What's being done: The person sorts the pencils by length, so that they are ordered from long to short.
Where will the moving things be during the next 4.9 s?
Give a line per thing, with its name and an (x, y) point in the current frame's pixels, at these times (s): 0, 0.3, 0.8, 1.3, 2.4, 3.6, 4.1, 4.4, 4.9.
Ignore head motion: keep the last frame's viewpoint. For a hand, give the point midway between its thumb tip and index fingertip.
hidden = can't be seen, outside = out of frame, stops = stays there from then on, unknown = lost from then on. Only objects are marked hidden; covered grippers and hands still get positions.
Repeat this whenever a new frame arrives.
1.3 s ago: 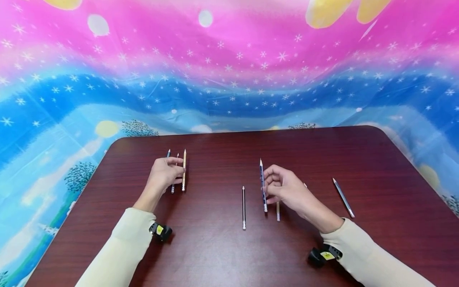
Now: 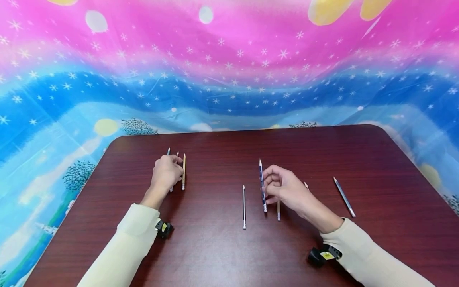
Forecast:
long dark blue pencil: (263, 185) (262, 185) (260, 185) (254, 183) (207, 170) (191, 171) stops
right hand: (265, 185) (264, 185) (263, 184) (256, 183) (209, 169) (193, 170) stops

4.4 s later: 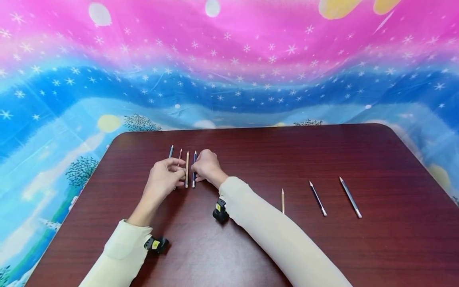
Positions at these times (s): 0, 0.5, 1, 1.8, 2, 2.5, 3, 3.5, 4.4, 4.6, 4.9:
left hand: (186, 167) (185, 167) (185, 167) (188, 165) (189, 166) (193, 166) (198, 169) (211, 178) (226, 190) (232, 194) (240, 198)
right hand: (197, 169) (197, 169) (197, 168) (200, 161) (204, 158) (228, 153) (270, 155) (308, 163) (339, 178) (343, 180) (346, 183)

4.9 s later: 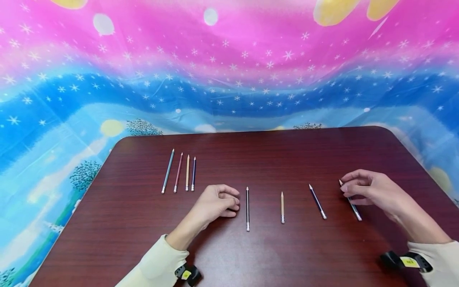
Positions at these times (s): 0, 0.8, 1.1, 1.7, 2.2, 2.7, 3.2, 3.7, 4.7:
left hand: (239, 200) (248, 203) (249, 204) stops
right hand: (345, 185) (351, 189) (352, 191) (352, 193) (350, 195) (351, 195) (351, 195) (351, 195) (347, 192)

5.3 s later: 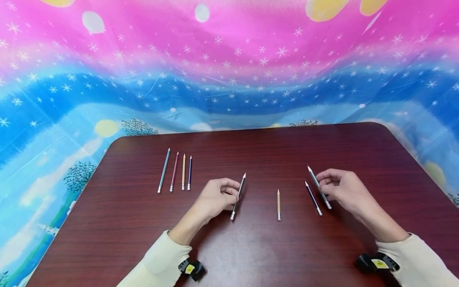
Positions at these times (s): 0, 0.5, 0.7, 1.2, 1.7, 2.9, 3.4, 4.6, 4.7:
black pencil: (239, 196) (243, 187) (244, 184) (249, 182) (251, 182) (231, 177) (210, 174) (198, 171) (200, 172)
gray-teal pencil: (319, 187) (288, 184) (280, 183) (265, 183) (260, 183) stops
left hand: (242, 195) (246, 185) (247, 183) (252, 181) (253, 180) (234, 176) (212, 172) (199, 169) (201, 169)
right hand: (320, 184) (291, 182) (283, 182) (268, 181) (263, 183) stops

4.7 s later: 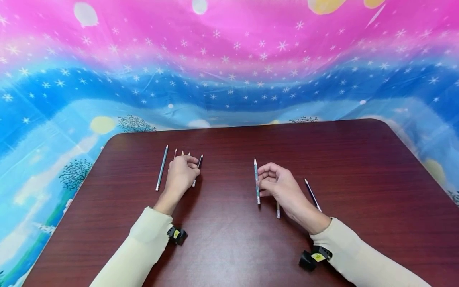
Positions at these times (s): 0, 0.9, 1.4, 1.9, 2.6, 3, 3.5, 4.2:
gray-teal pencil: (257, 181) (255, 182) (253, 182) (242, 181) (212, 174) (204, 172) (198, 174) (191, 176)
left hand: (199, 167) (197, 169) (197, 168) (194, 169) (191, 171) stops
right hand: (260, 180) (260, 180) (258, 180) (248, 178) (219, 170) (209, 169) (204, 169) (202, 170)

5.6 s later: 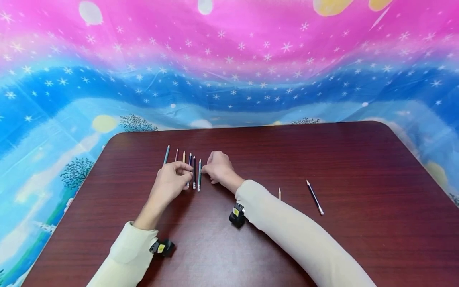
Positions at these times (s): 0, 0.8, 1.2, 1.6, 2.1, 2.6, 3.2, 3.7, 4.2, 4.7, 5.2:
short yellow pencil: (280, 194) (280, 194) (280, 194) (280, 194) (280, 194) (280, 194) (291, 203) (290, 200) (288, 199) (273, 189) (264, 186)
short dark blue pencil: (315, 197) (315, 197) (315, 197) (315, 197) (315, 197) (317, 197) (317, 197) (318, 196) (314, 192) (309, 188) (287, 183)
left hand: (192, 173) (212, 177) (231, 185) (254, 194) (274, 197) (281, 200) (287, 200) (287, 202) (285, 202) (270, 191) (262, 184)
right hand: (207, 169) (251, 161) (281, 167) (302, 176) (317, 185) (319, 191) (315, 195) (317, 194) (316, 193) (307, 187) (287, 181)

